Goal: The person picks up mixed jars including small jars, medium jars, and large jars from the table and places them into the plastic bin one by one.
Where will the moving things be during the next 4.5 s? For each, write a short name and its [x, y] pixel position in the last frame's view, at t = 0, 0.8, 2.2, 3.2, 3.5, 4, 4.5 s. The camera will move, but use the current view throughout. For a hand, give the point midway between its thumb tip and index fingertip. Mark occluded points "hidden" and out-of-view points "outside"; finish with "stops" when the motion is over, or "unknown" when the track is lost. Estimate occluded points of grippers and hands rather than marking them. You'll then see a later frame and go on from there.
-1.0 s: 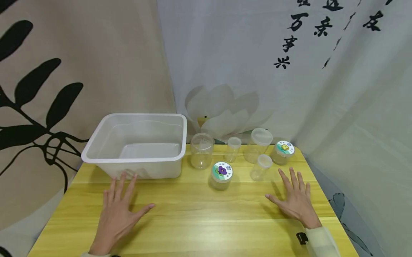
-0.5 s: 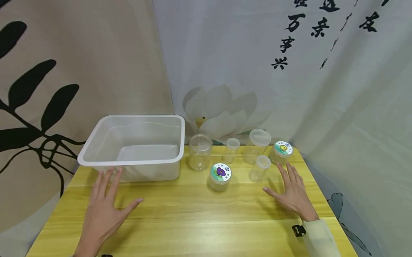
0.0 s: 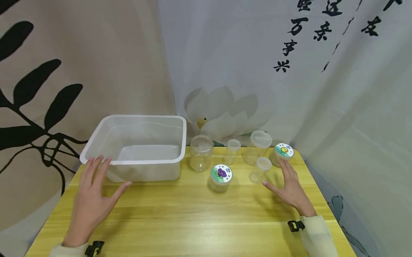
medium clear jar with frosted lid: [261, 170] [261, 170] [258, 168] [248, 156] [244, 153] [234, 147] [221, 142]
left hand: [117, 172] [112, 163] stops
right hand: [268, 170] [262, 160] [257, 161] [247, 148] [242, 144] [231, 138] [217, 133]

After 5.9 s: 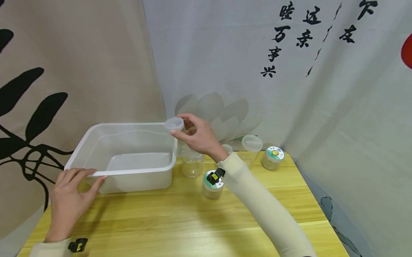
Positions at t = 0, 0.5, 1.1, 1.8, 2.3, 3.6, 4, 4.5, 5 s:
medium clear jar with frosted lid: [177, 134] [159, 138] [122, 164] stops
right hand: [170, 126] [150, 128] [152, 131] [169, 138] [180, 144] [207, 164] [212, 172] [213, 179] [211, 182]

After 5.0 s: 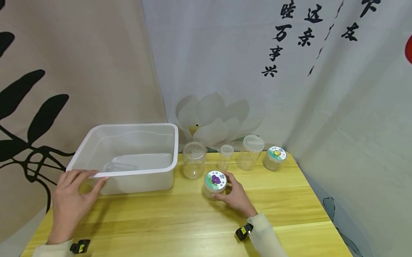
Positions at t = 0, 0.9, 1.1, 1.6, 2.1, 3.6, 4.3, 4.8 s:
short jar with purple cartoon lid: [215, 185] [214, 183] [213, 182] [211, 179] [206, 176] [194, 154] [183, 145] [173, 141]
right hand: [212, 183] [212, 181] [212, 180] [208, 178] [204, 173] [192, 152] [179, 143] [169, 139]

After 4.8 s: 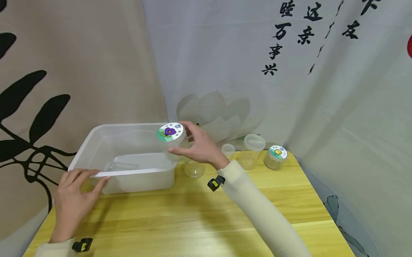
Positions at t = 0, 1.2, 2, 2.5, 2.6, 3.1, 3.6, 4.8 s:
short jar with purple cartoon lid: [173, 138] [158, 151] stops
large clear jar: [194, 167] [194, 167] [194, 167] [194, 167] [194, 167] [194, 167] [180, 150] [185, 146]
right hand: [170, 137] [164, 136] [179, 138] [184, 139] [185, 140] [191, 145] [192, 150] [197, 148]

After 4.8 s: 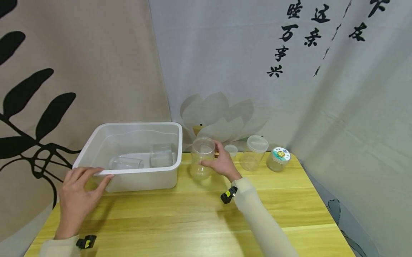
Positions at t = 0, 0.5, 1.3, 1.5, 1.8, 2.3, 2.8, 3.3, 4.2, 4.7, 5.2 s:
large clear jar: [203, 156] [204, 154] [200, 147] [200, 145] [199, 142] [192, 135] [178, 130] [160, 131] [144, 163] stops
right hand: [201, 151] [202, 148] [199, 142] [198, 140] [197, 135] [189, 129] [177, 124] [157, 126] [153, 132] [169, 130] [184, 130]

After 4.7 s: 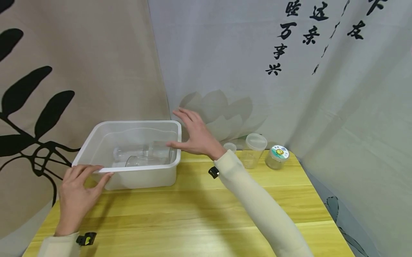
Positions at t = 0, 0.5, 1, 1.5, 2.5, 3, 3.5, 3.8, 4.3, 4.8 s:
small clear jar with frosted lid: [230, 149] [230, 149] [230, 149] [230, 149] [230, 149] [229, 156] [228, 156] [229, 155] [225, 153] [220, 147]
right hand: [167, 128] [182, 128] [196, 129] [209, 130] [224, 141] [224, 148] [225, 150] [224, 149] [221, 147] [216, 143]

